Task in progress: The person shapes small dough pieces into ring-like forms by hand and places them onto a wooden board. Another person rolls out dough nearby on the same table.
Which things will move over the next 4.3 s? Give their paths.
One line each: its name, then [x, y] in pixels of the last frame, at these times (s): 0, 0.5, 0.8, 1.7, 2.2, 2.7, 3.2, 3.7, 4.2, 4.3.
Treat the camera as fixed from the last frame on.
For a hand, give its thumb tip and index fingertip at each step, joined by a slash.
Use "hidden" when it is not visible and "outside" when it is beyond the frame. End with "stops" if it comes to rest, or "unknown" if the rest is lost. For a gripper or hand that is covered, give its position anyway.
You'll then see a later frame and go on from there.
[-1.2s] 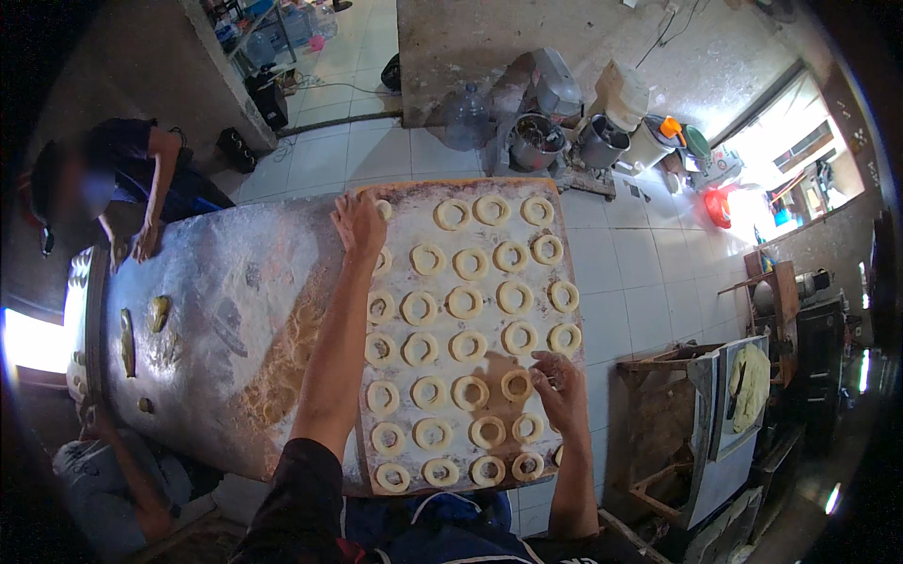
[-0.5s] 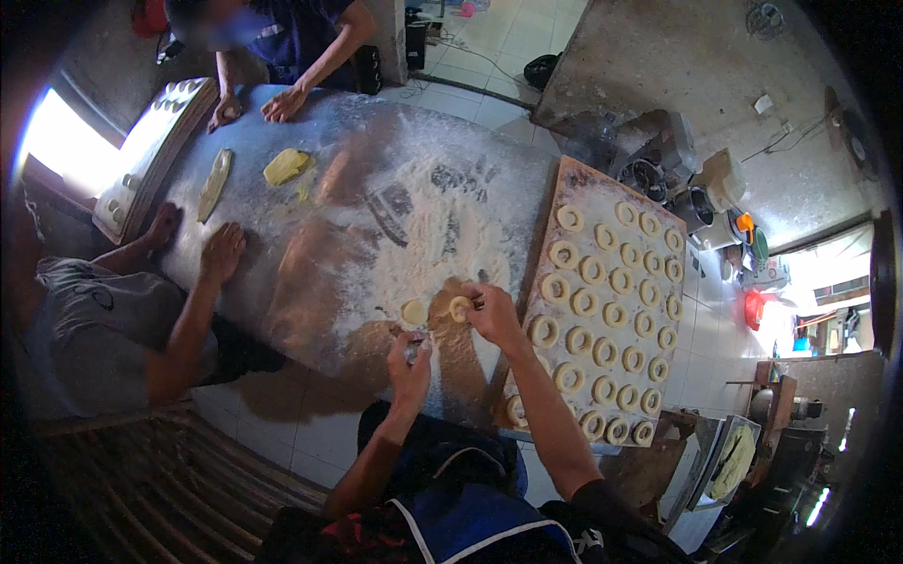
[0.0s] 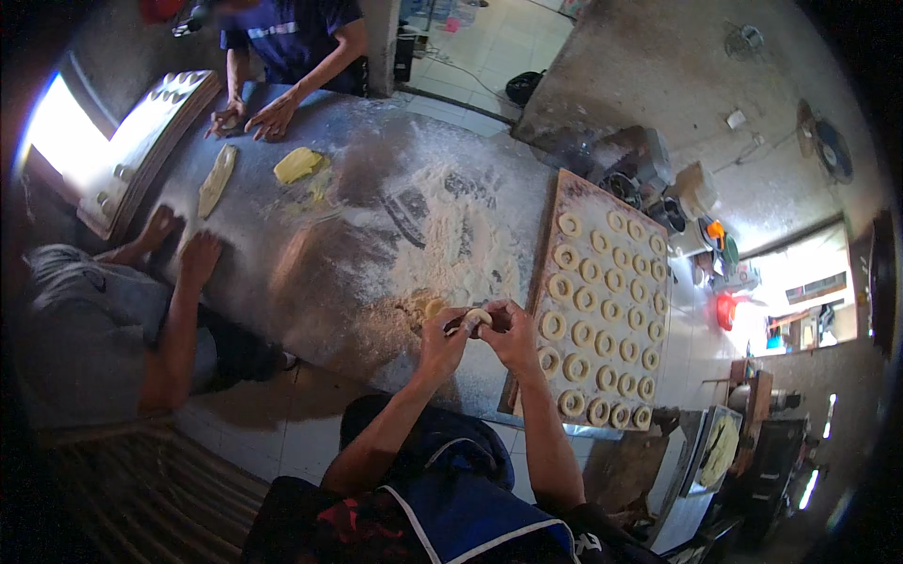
small dough piece: [476, 321] [491, 332] [507, 334] [586, 281] [597, 275] [608, 245] [587, 215] [597, 211] stops
small dough piece: [433, 307] [433, 307] [433, 307] [433, 307] [433, 307] [433, 307] [433, 307] [433, 307] [450, 314] [466, 319]
left hand: [473, 321]/[472, 310] [478, 341]/[474, 315] [496, 314]/[493, 310] [577, 265]/[572, 260] [580, 252]/[583, 257] [593, 221]/[593, 234] [576, 205]/[569, 197] [556, 245]/[552, 228] [443, 322]/[436, 306] [458, 326]/[453, 312]
right hand: [481, 324]/[489, 309] [504, 315]/[491, 309] [532, 316]/[511, 320] [601, 270]/[585, 287] [608, 262]/[592, 274] [613, 237]/[606, 248] [609, 270]/[617, 254] [625, 357]/[629, 344] [540, 337]/[536, 323] [485, 332]/[484, 315]

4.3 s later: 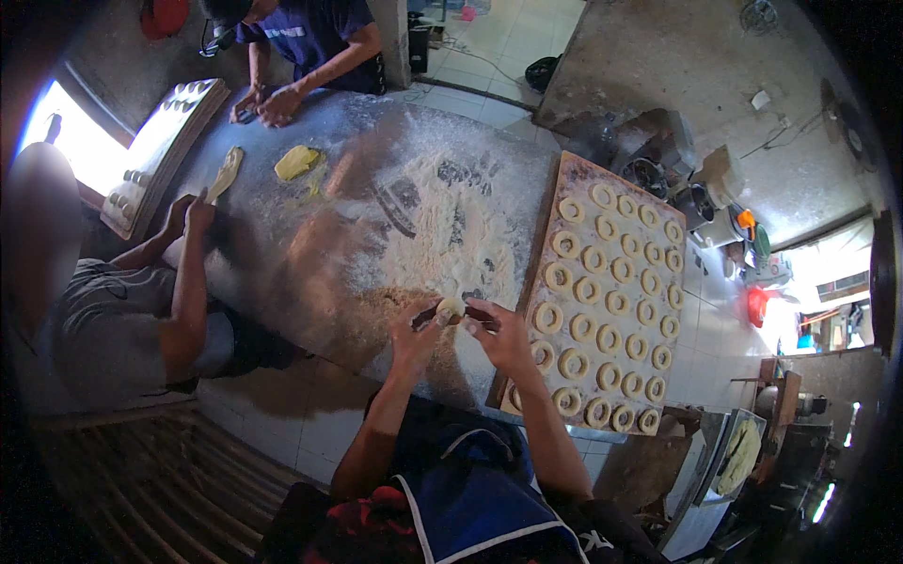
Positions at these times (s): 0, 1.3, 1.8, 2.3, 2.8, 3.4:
small dough piece: [450, 309] [461, 306] [512, 299] [565, 250] [575, 174] [572, 177]
left hand: [443, 316]/[439, 302] [438, 291]/[447, 301] [494, 275]/[504, 288] [561, 224]/[563, 230] [557, 154]/[542, 151] [560, 176]/[554, 160]
right hand: [468, 323]/[469, 305] [470, 298]/[458, 324] [514, 289]/[516, 315] [571, 240]/[567, 263] [593, 177]/[603, 176] [674, 400]/[673, 396]

